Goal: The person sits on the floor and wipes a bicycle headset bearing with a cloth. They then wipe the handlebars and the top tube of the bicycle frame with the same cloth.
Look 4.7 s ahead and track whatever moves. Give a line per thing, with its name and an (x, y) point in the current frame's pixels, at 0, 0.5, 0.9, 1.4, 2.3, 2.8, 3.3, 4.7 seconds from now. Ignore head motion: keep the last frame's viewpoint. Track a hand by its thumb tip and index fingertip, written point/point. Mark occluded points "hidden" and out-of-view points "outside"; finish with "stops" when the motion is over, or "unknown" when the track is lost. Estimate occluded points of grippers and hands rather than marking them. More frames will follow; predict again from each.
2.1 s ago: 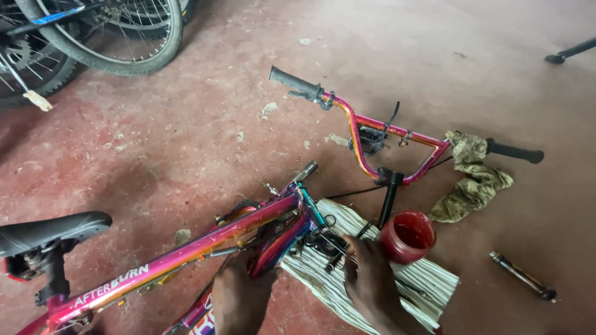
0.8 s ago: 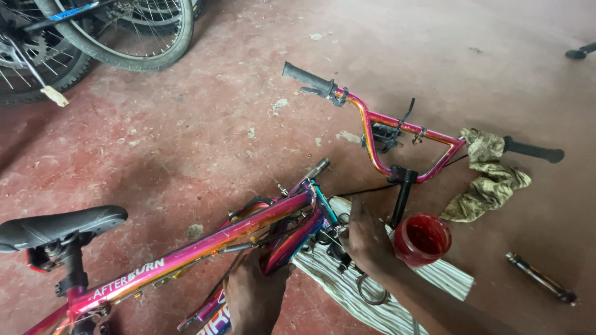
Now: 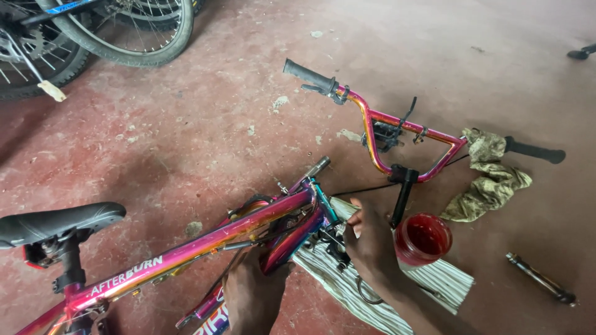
left hand: (290, 269)/(270, 257) (291, 269)/(271, 257) (291, 269)/(273, 260) (290, 270)/(273, 260) (289, 270)/(273, 258) (289, 272)/(273, 259) (289, 272)/(273, 260) (273, 279)/(259, 260)
right hand: (349, 231)/(353, 203) (348, 239)/(349, 238) (347, 230)/(346, 228) (351, 227)/(343, 225) (342, 270)/(344, 227) (324, 273)/(332, 233) (355, 250)/(353, 210) (395, 307)/(411, 264)

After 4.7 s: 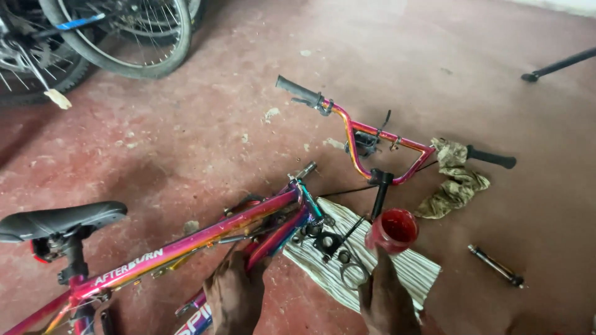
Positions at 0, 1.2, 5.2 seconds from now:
right hand: (368, 286)/(380, 250) (392, 261)/(393, 234) (316, 241)/(321, 223)

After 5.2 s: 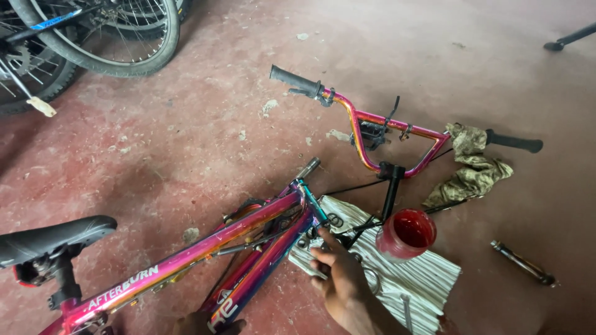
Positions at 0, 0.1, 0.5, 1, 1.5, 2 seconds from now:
right hand: (316, 252)/(322, 229) (321, 264)/(312, 243) (325, 250)/(320, 226) (320, 247)/(322, 233) (345, 222)/(330, 225) (334, 242)/(328, 228)

